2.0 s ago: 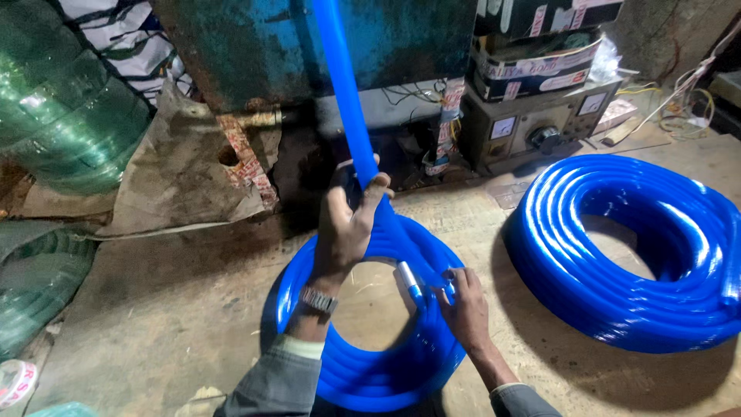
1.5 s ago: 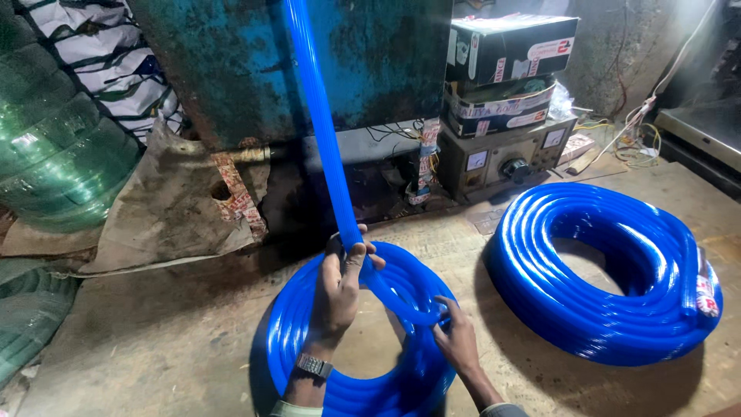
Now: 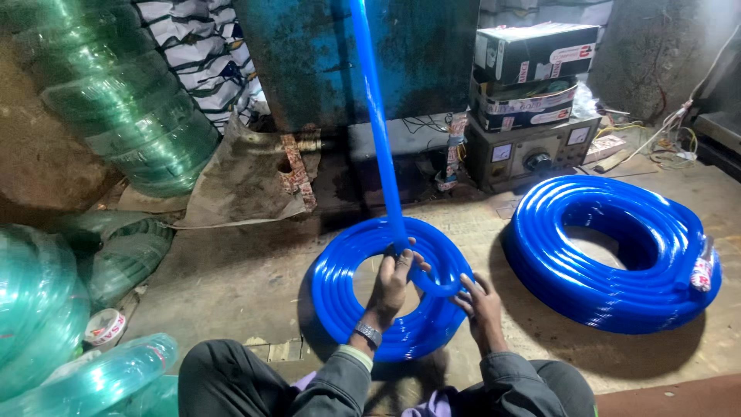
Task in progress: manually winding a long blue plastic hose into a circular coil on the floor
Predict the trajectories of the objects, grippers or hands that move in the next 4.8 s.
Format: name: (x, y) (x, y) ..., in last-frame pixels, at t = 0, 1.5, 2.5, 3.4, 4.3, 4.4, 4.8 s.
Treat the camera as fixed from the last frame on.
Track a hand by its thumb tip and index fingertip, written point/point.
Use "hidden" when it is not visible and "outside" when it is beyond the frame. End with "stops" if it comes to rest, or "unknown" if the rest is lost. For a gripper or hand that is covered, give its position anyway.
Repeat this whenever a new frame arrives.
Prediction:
long blue plastic hose with silver end: (384, 246) (395, 239) (382, 234) stops
left hand: (405, 244)/(423, 257) (394, 277)/(402, 272) (383, 295)/(398, 300) (370, 288)/(384, 295) (331, 270)/(339, 271) (333, 272)/(339, 274) (334, 273)/(340, 277)

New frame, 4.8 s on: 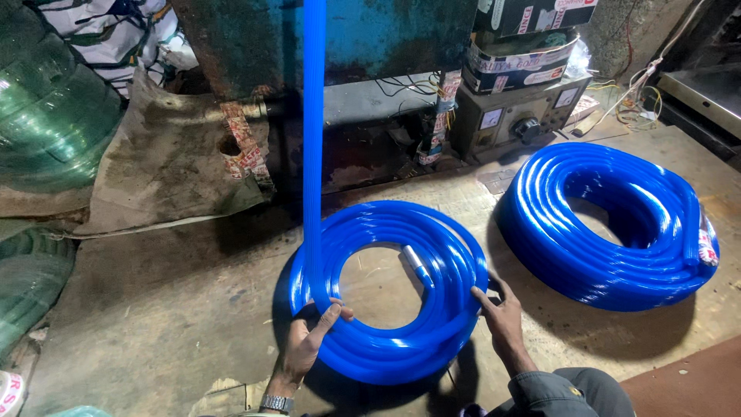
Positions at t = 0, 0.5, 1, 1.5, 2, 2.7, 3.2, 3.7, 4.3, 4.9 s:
left hand: (338, 305)/(344, 307) (326, 294)/(345, 312) (325, 294)/(330, 292) (324, 296)/(332, 302) (322, 303)/(329, 317) (320, 310)/(304, 307) (320, 313)/(306, 312) (318, 316)/(304, 311) (320, 317)/(311, 321) (319, 320)/(312, 300)
right hand: (472, 286)/(487, 268) (466, 287)/(483, 276) (462, 294)/(482, 278) (460, 293)/(470, 282) (424, 359)/(407, 345) (426, 355)/(418, 352) (423, 365)/(417, 352) (402, 367)/(399, 363) (409, 372)/(426, 362) (411, 354)/(421, 355)

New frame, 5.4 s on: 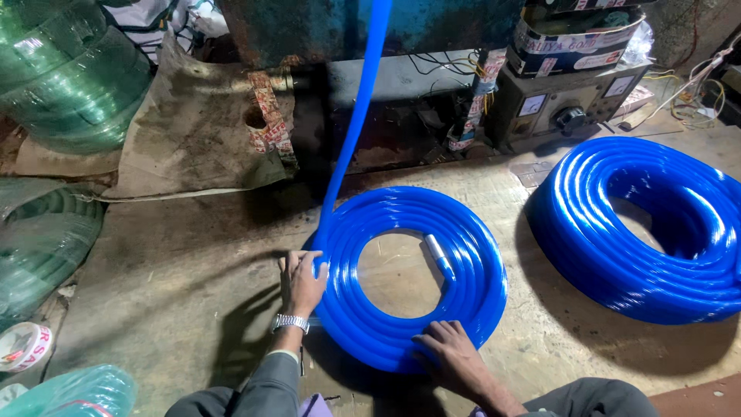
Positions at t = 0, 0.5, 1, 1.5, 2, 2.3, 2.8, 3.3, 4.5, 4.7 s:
long blue plastic hose with silver end: (403, 224) (394, 221) (393, 221) (399, 220) (400, 219) (391, 217) (387, 218) (392, 217) stops
right hand: (413, 352)/(413, 341) (370, 338)/(366, 318) (346, 332)/(348, 319) (382, 254)/(382, 235) (381, 44)/outside (392, 99)/(401, 88) (447, 135)/(462, 121) (448, 165)/(460, 151) (451, 174)/(464, 167) (454, 178)/(468, 171)

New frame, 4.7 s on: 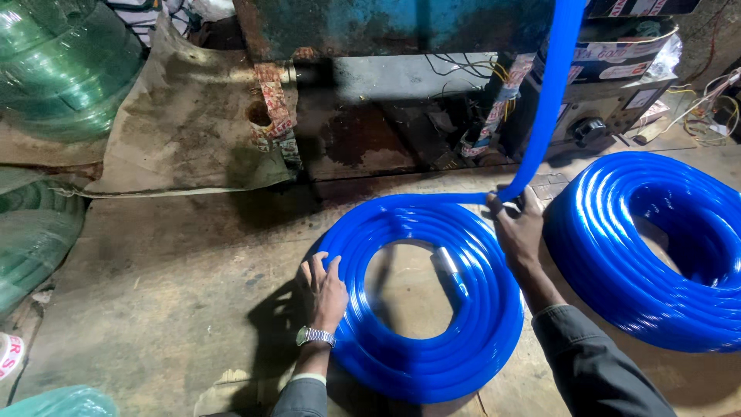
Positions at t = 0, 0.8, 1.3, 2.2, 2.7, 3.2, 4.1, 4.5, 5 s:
long blue plastic hose with silver end: (412, 233) (414, 233) (418, 237) (423, 239) (425, 238) (423, 235) (436, 239) (477, 250) (463, 247)
left hand: (336, 283)/(337, 260) (321, 274)/(326, 251) (329, 291)/(335, 278) (318, 299)/(315, 271) (353, 318)/(341, 295) (352, 323)/(338, 296) (599, 89)/(518, 57) (535, 143)/(527, 130) (446, 191)/(468, 190)
right hand: (484, 195)/(498, 187) (473, 217)/(488, 207) (507, 185)/(518, 164) (519, 236)/(534, 220) (516, 255)/(527, 242) (509, 277)/(523, 261) (485, 297)/(494, 276) (482, 297)/(490, 279) (496, 303)/(507, 270)

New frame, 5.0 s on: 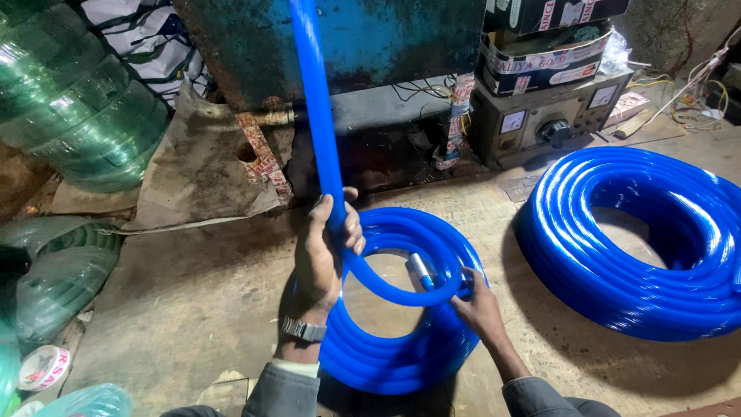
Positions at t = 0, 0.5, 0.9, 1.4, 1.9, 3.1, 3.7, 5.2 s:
left hand: (327, 193)/(356, 192) (341, 243)/(371, 254) (373, 254)/(384, 272) (381, 266)/(374, 296) (372, 277)/(369, 303) (356, 286)/(365, 319) (352, 294)/(361, 324) (351, 316)/(354, 311)
right hand: (449, 298)/(461, 267) (458, 267)/(456, 277) (459, 270)/(472, 265) (458, 271)/(479, 264) (459, 275)/(481, 268) (461, 286)/(468, 275) (431, 300)/(429, 287) (422, 358)/(414, 350)

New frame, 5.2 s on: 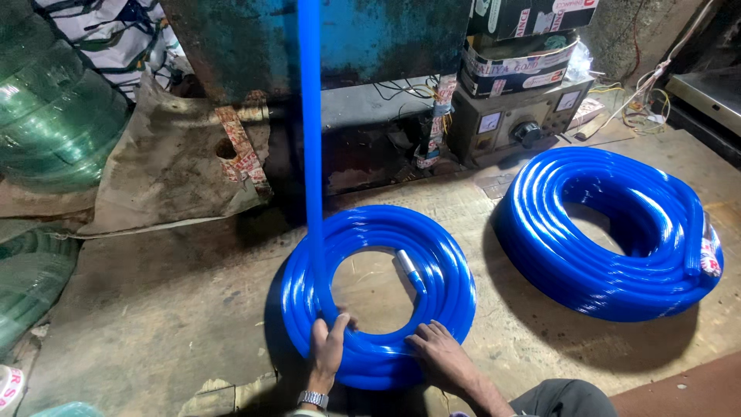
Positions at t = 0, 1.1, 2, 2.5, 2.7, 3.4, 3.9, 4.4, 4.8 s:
left hand: (346, 313)/(348, 308) (300, 275)/(300, 292) (303, 282)/(303, 291) (303, 282)/(305, 286) (301, 283)/(295, 275) (312, 287)/(293, 268) (311, 290)/(301, 272) stops
right hand: (414, 351)/(406, 343) (409, 354)/(401, 343) (389, 358)/(384, 351) (406, 342)/(414, 344) (414, 334)/(419, 338) (346, 358)/(345, 339) (347, 360)/(343, 342) (350, 360)/(351, 354) (328, 344)/(327, 328)

